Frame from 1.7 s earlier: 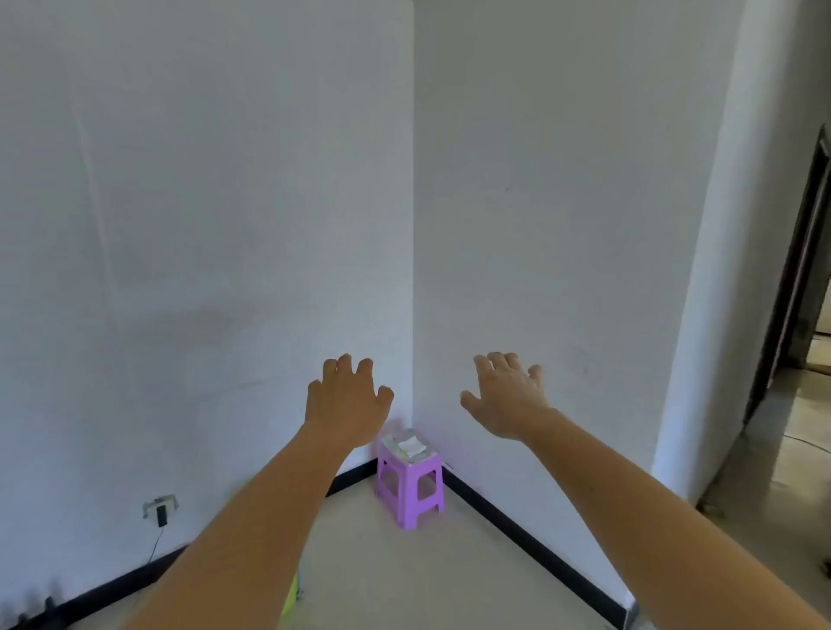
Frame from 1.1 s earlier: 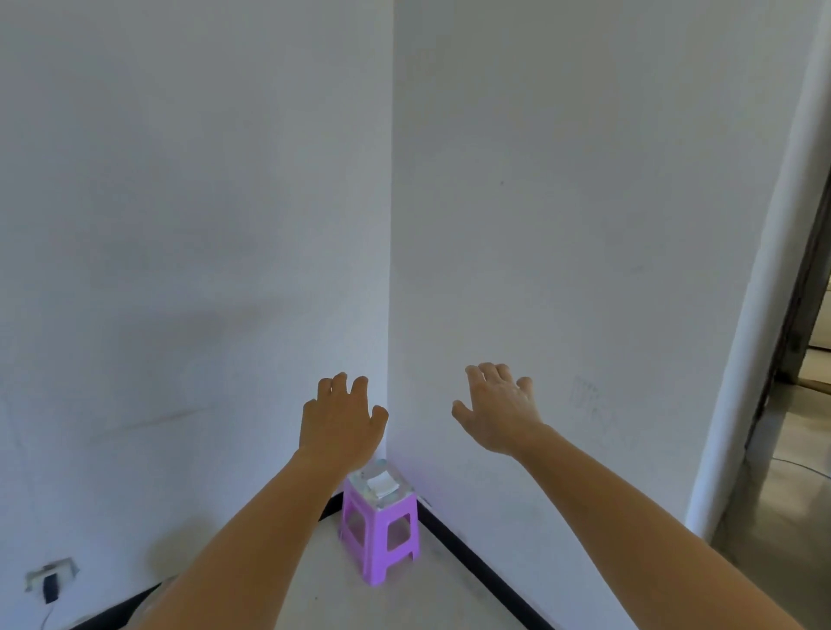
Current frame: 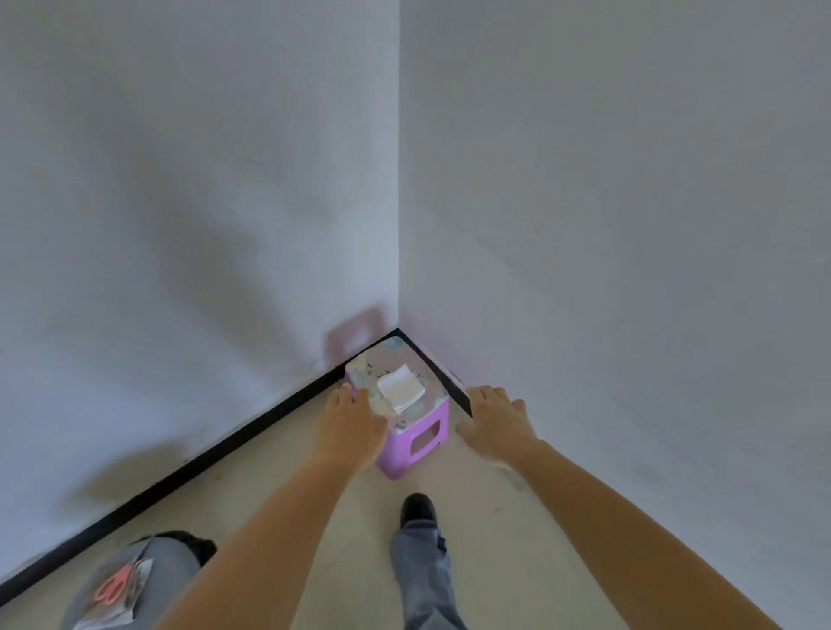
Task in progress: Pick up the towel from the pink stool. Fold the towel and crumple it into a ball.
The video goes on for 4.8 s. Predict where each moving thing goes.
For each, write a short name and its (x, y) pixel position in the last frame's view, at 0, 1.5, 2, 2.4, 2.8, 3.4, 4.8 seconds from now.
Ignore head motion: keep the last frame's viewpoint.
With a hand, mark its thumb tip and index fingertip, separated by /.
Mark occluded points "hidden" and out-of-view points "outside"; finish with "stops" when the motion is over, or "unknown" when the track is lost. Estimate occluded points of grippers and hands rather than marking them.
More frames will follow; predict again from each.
small white towel: (401, 388) (412, 360) (480, 327) (661, 513) outside hidden hidden
left hand: (378, 412)/(366, 392) (389, 377)/(383, 371) (455, 327)/(461, 339) (614, 491)/(633, 473) outside unknown
right hand: (459, 417)/(468, 389) (415, 368)/(416, 363) (478, 336)/(478, 329) (678, 537)/(664, 527) outside unknown

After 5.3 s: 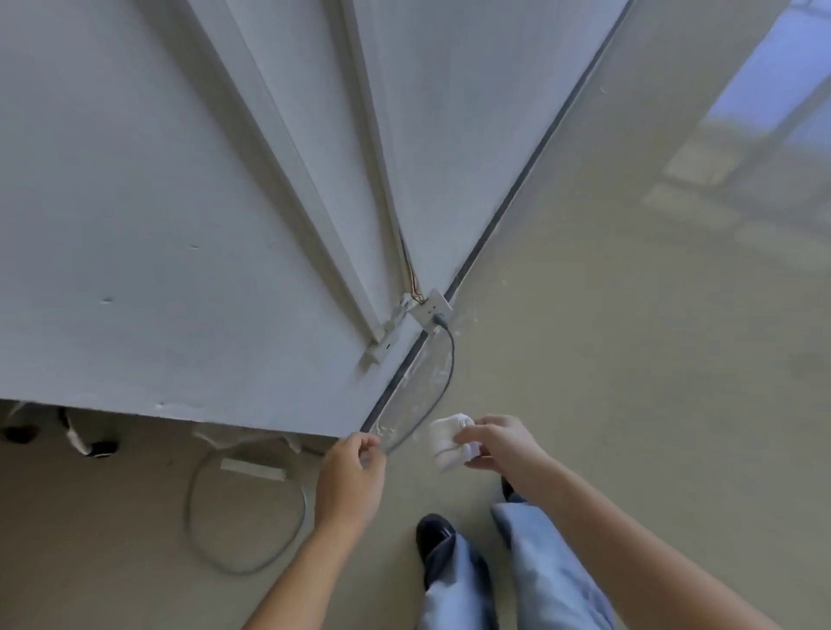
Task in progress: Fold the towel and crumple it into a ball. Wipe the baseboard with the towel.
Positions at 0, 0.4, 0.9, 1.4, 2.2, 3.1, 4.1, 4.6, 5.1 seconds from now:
small white towel: (452, 440) (411, 439) (369, 454) (363, 436) (373, 414) (392, 399) (360, 447) (402, 386) (403, 375)
left hand: (376, 450)/(383, 445) (369, 436)/(369, 424) (360, 418)/(369, 396) (354, 418)/(366, 396) (359, 418)/(370, 397) (353, 415)/(370, 396) (359, 421)/(370, 397) (359, 418)/(372, 395) (366, 412)/(377, 389)
right hand: (456, 437)/(458, 435) (412, 436)/(415, 434) (370, 450)/(374, 449) (368, 432)/(365, 430) (377, 414)/(370, 413) (397, 398)/(393, 395) (365, 443)/(361, 444) (406, 385)/(402, 387) (404, 374)/(400, 371)

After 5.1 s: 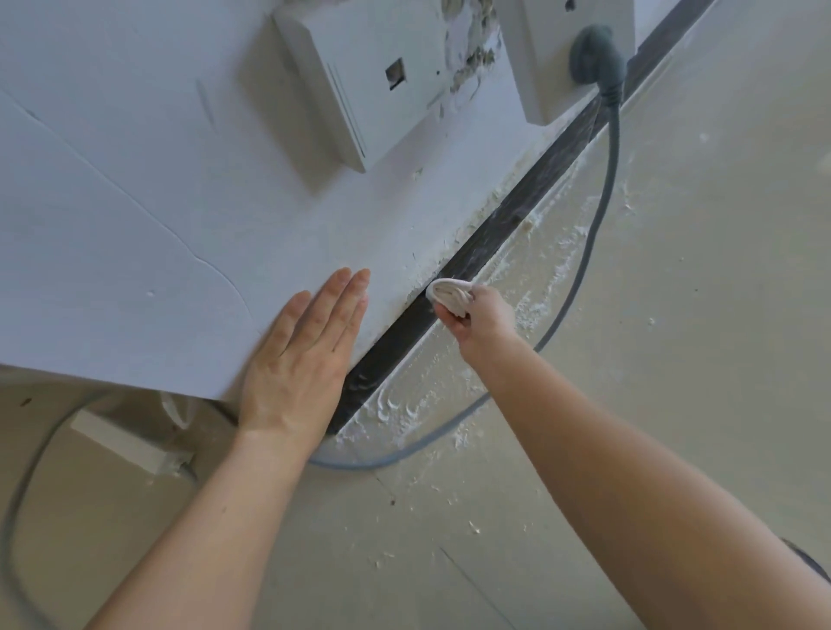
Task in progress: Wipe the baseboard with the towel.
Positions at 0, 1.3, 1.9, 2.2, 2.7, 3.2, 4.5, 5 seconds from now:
small white towel: (451, 296) (444, 301) (475, 251) (429, 360) (501, 261) (476, 272) (525, 273) (458, 320)
left hand: (324, 349)/(368, 290) (373, 330)/(397, 268) (371, 320)/(399, 263) (365, 325)/(409, 271) (371, 325)/(400, 265) (398, 326)/(420, 272) (464, 230)/(458, 204) (461, 199)/(458, 174)
right hand: (455, 292)/(447, 288) (455, 287)/(446, 290) (484, 237)/(482, 228) (434, 343)/(430, 352) (521, 256)/(516, 260) (489, 262)/(488, 266) (529, 258)/(526, 261) (468, 306)/(455, 323)

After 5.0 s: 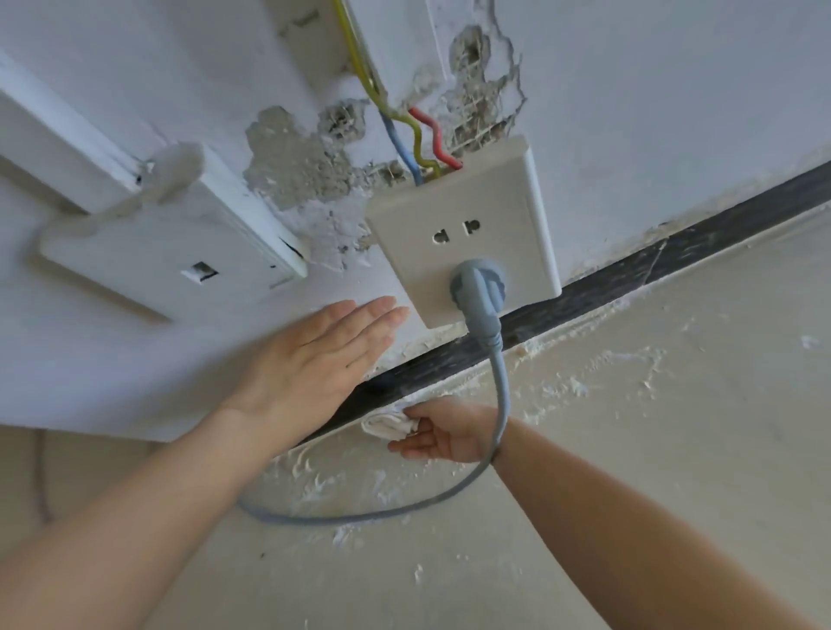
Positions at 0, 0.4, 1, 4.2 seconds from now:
small white towel: (388, 423) (437, 369) (430, 370) (504, 352)
left hand: (349, 352)/(386, 311) (340, 356)/(406, 317) (327, 351)/(396, 318) (424, 346)/(446, 318)
right hand: (403, 416)/(387, 425) (457, 369)/(440, 368) (446, 360)/(428, 367) (528, 345)/(513, 337)

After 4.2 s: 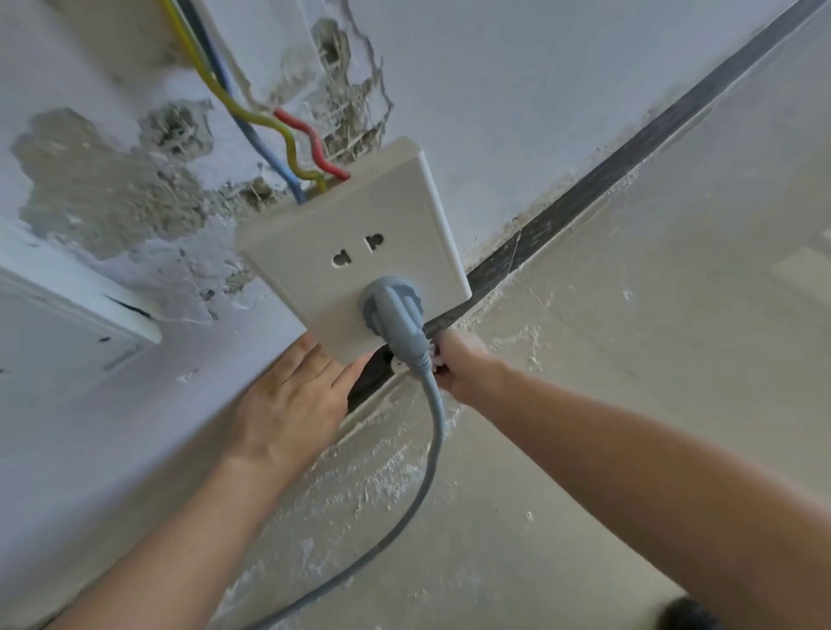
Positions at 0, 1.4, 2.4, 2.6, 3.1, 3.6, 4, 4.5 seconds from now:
small white towel: (410, 365) (481, 354) (489, 330) (445, 352) (529, 262) (470, 295) (568, 230) (434, 342)
left hand: (330, 383)/(346, 346) (517, 413)/(491, 395) (473, 297)/(491, 238) (473, 253)/(513, 189) (459, 257)/(493, 194) (445, 254)/(496, 196) (445, 252)/(498, 189) (458, 255)/(509, 194)
right hand: (431, 351)/(415, 348) (482, 337)/(486, 336) (496, 318)/(483, 326) (455, 339)/(444, 344) (541, 259)/(527, 261) (481, 288)/(466, 293) (575, 229)/(554, 230) (444, 339)/(429, 338)

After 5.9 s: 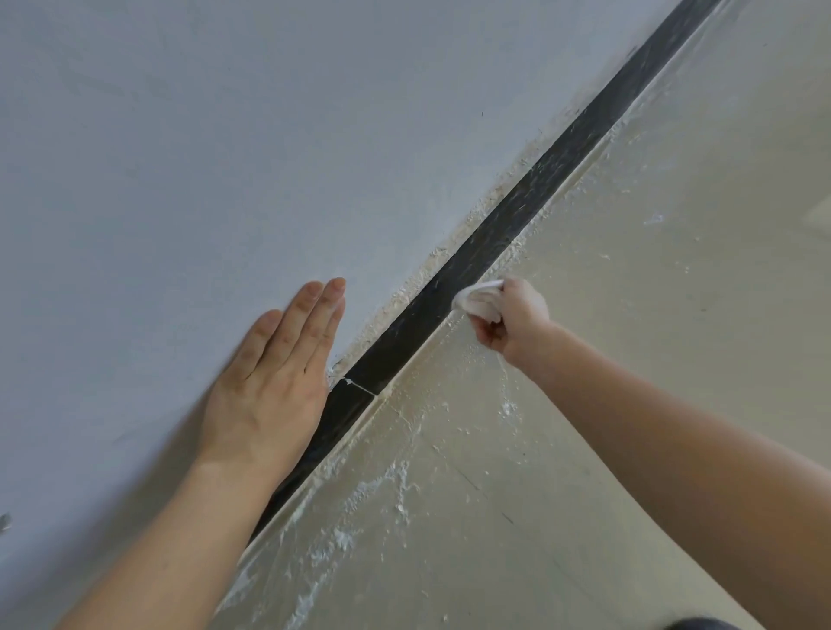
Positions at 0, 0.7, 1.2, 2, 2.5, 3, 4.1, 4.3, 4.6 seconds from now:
small white towel: (479, 301) (452, 283) (354, 422) (474, 336) (486, 264) (478, 241) (496, 304) (448, 319) (485, 252)
left hand: (319, 359)/(333, 290) (313, 361)/(333, 291) (323, 362)/(338, 291) (408, 279)/(429, 196) (396, 249)/(428, 180) (433, 232)/(467, 158) (539, 99)/(549, 101) (529, 118)/(547, 107) (505, 146)/(534, 101)
right hand: (484, 292)/(475, 295) (464, 280)/(445, 277) (366, 414)/(361, 414) (485, 327)/(480, 331) (498, 248)/(490, 252) (497, 221)/(491, 229) (502, 291)/(498, 297) (461, 310)/(454, 317) (496, 248)/(495, 244)

